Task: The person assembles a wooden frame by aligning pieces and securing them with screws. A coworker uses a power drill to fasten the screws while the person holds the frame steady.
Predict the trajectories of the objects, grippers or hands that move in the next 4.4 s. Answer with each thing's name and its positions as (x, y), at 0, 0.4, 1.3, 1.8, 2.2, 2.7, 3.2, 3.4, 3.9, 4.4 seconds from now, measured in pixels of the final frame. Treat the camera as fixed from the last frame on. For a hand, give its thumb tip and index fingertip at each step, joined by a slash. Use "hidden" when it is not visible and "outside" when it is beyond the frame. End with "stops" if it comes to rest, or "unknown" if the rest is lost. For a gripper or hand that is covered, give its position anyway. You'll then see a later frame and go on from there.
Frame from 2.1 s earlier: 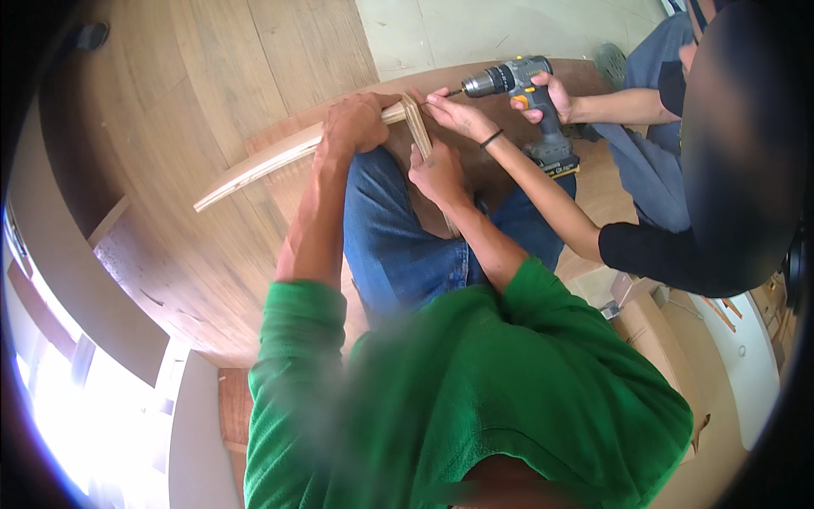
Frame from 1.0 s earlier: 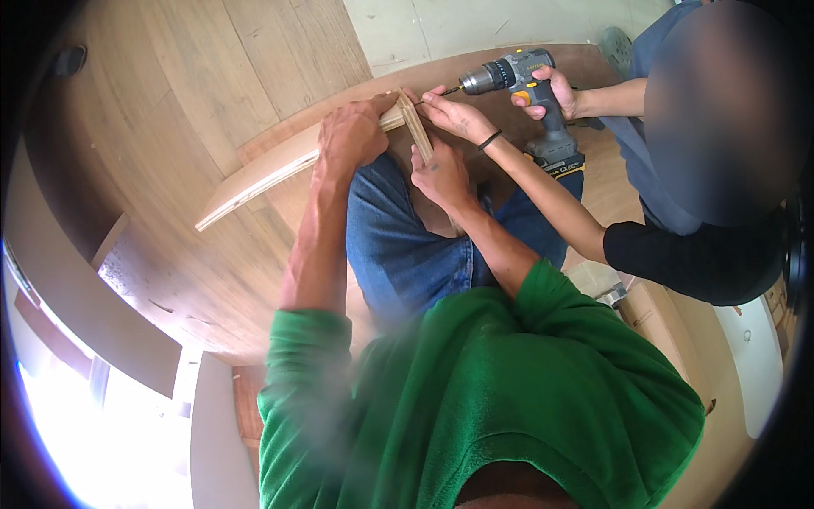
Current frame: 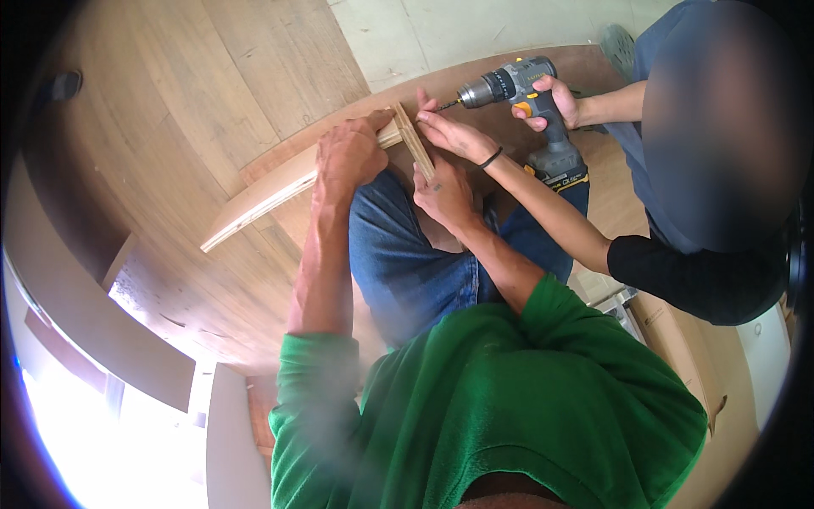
left hand: (367, 151)/(388, 113) (368, 149)/(388, 112) (369, 141)/(386, 106) (368, 144)/(386, 108) (371, 140)/(388, 107) (369, 141)/(390, 106) (369, 144)/(378, 113) (367, 142)/(375, 125) (370, 144)/(377, 119) (370, 143)/(375, 128)

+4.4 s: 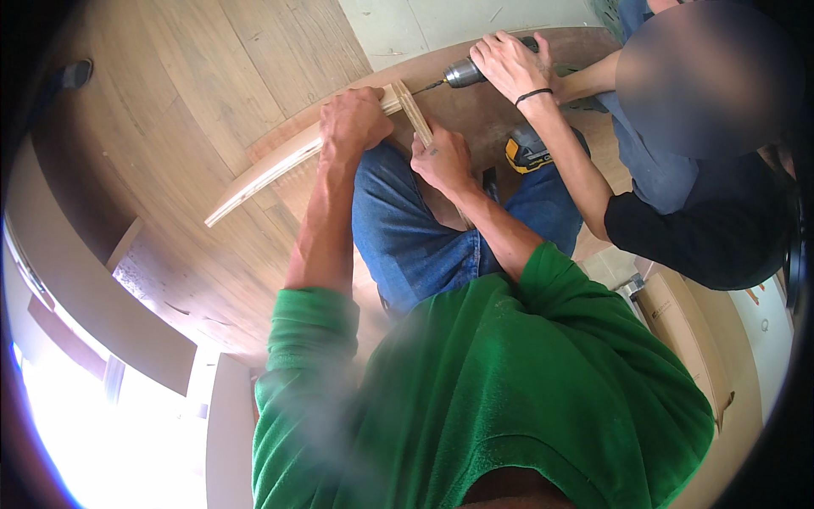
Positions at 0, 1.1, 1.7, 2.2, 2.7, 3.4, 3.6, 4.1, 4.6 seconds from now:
plywood frame: (390, 102) (389, 101) (390, 104) (390, 105) (386, 113) (399, 120) (396, 120) (400, 123) (397, 110)
left hand: (372, 118)/(377, 105) (371, 120)/(380, 93) (374, 120)/(380, 101) (372, 126)/(380, 97) (375, 95)/(391, 85) (386, 98)/(401, 88) (388, 97)/(399, 89) (386, 99)/(403, 79) (376, 138)/(371, 122)
right hand: (417, 139)/(420, 133) (418, 138)/(417, 124) (418, 144)/(419, 130) (419, 143)/(419, 130) (435, 143)/(419, 132) (436, 151)/(429, 142) (426, 165)/(413, 149) (424, 152)/(429, 116) (425, 135)/(422, 113)

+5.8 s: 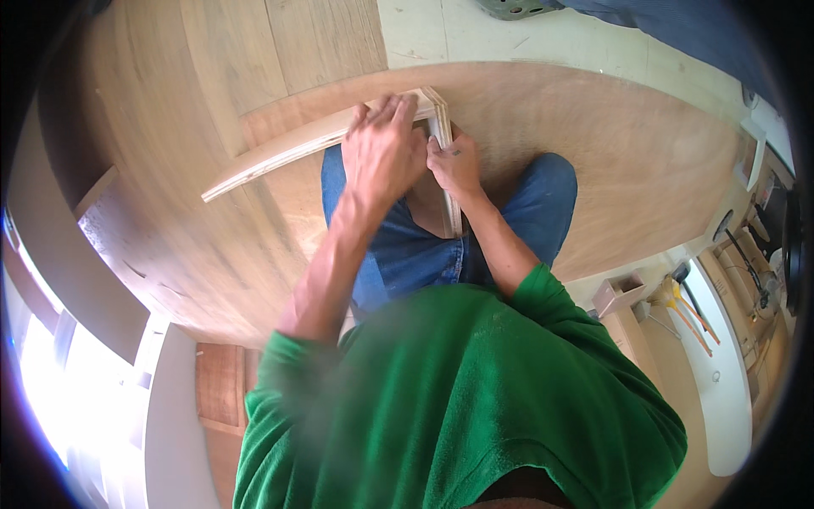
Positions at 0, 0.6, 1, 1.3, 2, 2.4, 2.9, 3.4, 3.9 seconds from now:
plywood frame: (422, 106) (398, 112) (400, 113) (398, 113) (397, 114) (390, 113) (383, 114) (401, 113) (394, 119)
left hand: (416, 125)/(414, 103) (420, 93)/(436, 88) (442, 101)/(434, 96) (444, 101)/(438, 94) (417, 95)/(426, 89) (415, 106)/(421, 100) (405, 106)/(416, 103) (390, 146)/(372, 114) (356, 156)/(357, 117)
right hand: (431, 146)/(431, 122) (453, 86)/(447, 87) (408, 81)/(420, 92) (408, 82)/(418, 90) (425, 58)/(421, 76) (438, 144)/(434, 107) (430, 144)/(427, 107) (425, 144)/(437, 89) (424, 72)/(431, 96)

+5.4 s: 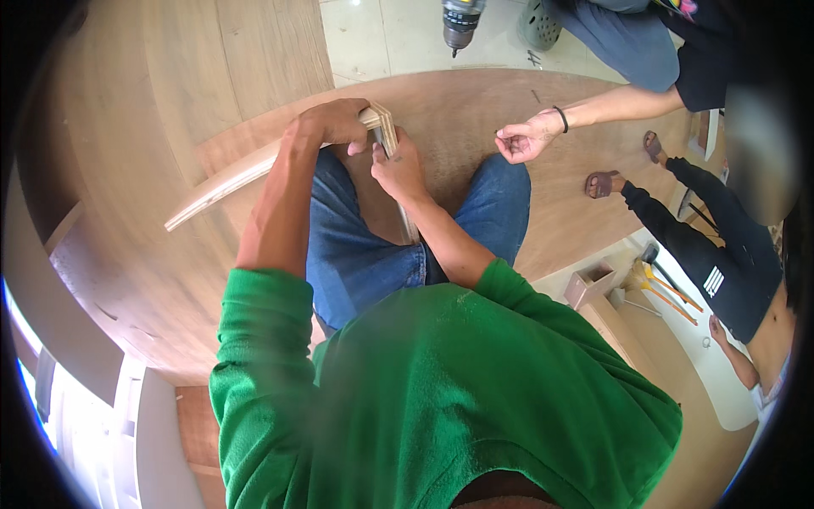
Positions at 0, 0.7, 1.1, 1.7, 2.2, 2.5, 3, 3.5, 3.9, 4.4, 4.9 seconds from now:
plywood frame: (374, 117) (367, 118) (366, 119) (365, 117) (366, 120) (363, 121) (354, 120) (346, 121) (339, 128) (350, 127) (344, 121)
left hand: (348, 149)/(367, 114) (342, 146)/(368, 111) (341, 147)/(366, 112) (346, 140)/(357, 115) (348, 134)/(366, 107) (346, 132)/(369, 101) (340, 137)/(369, 106) (356, 109)/(351, 103) (354, 107)/(347, 110) (348, 122)/(363, 108) (325, 128)/(343, 98)
right hand: (377, 144)/(384, 130) (377, 150)/(378, 142) (375, 151)/(378, 142) (373, 149)/(375, 142) (373, 150)/(378, 145) (374, 151)/(375, 144) (367, 147)/(372, 144) (365, 148)/(371, 142) (359, 153)/(369, 147) (362, 156)/(374, 142) (360, 149)/(371, 142)

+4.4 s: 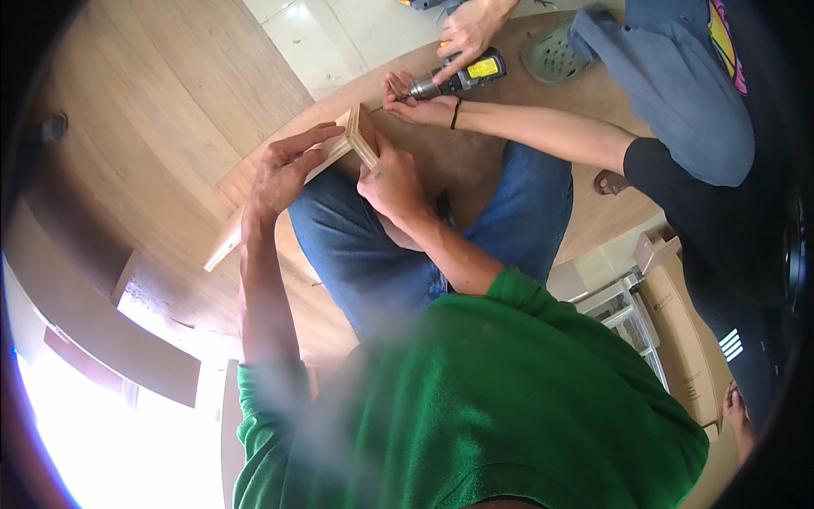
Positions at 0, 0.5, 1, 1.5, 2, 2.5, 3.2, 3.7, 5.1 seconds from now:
plywood frame: (337, 145) (329, 140) (324, 136) (325, 135) (327, 135) (335, 149) (325, 134) (326, 137) (330, 73)
left hand: (323, 150)/(339, 126) (304, 162)/(315, 121) (307, 162)/(332, 119) (305, 149)/(294, 148) (272, 193)/(270, 177) (284, 203)/(281, 189) (269, 187)/(269, 179) (275, 190)/(273, 179) (264, 263)/(265, 259)
right hand: (363, 166)/(374, 146) (360, 158)/(371, 146) (351, 159)/(362, 146) (360, 155)/(365, 148) (370, 154)/(376, 150) (385, 148)/(396, 147) (375, 133)/(387, 133) (375, 131)/(388, 134) (394, 88)/(405, 72)

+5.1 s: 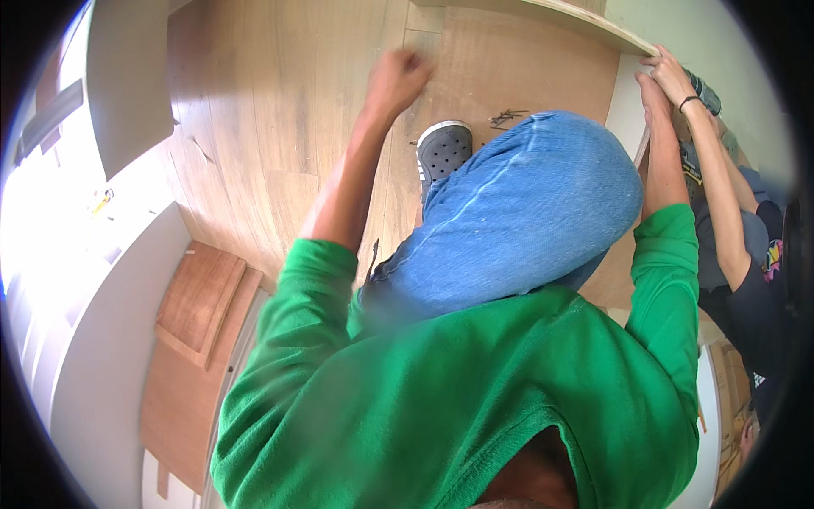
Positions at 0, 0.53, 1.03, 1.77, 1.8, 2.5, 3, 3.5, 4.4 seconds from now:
plywood frame: (598, 25) (597, 29) (591, 24) (576, 27) (575, 26) (595, 55) (593, 58) (605, 43) (608, 71)
left hand: (429, 67)/(422, 70) (419, 129)/(409, 140) (465, 74)/(457, 82) (532, 58)/(523, 52) (541, 56)/(532, 50) (594, 56)/(611, 49) (590, 52)/(612, 48) (593, 42)/(611, 44) (600, 57)/(614, 54)
right hand: (634, 73)/(638, 73) (620, 72)/(624, 71) (609, 62)/(608, 55) (585, 61)/(584, 65) (585, 60)/(584, 65) (590, 73)/(590, 65) (593, 99)/(608, 97) (611, 88)/(613, 79) (606, 99)/(615, 91)

